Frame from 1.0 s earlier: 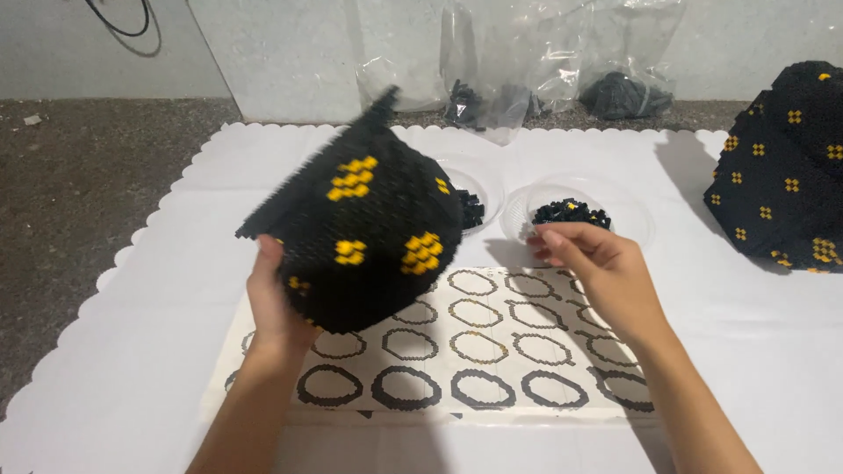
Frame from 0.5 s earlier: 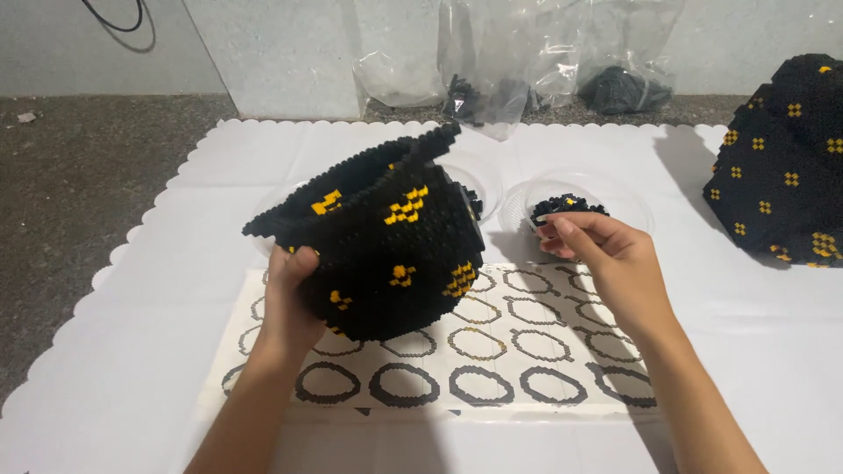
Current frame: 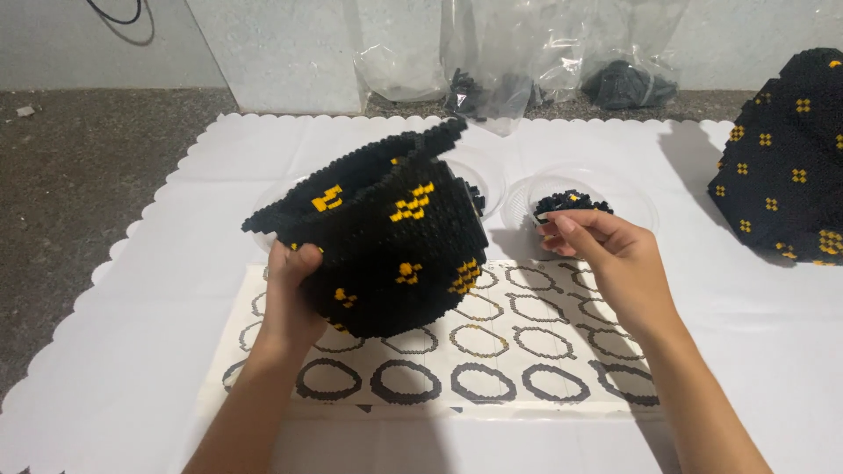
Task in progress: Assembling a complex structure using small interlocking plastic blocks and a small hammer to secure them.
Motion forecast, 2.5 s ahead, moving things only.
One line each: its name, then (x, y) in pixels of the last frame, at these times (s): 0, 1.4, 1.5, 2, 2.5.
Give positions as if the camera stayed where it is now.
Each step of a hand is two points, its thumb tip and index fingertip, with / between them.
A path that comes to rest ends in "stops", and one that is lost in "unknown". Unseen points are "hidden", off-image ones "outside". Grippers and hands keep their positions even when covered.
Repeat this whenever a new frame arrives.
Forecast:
black and yellow block pot with two side handles: (378, 237) (459, 288) stops
left hand: (320, 255)/(324, 208) (439, 322)/(414, 220) (434, 319)/(412, 219) (363, 249)/(370, 215) (372, 265)/(372, 231)
right hand: (555, 222)/(546, 218) (575, 235)/(568, 222) (575, 236)/(568, 221) (604, 254)/(591, 236) (626, 246)/(597, 236)

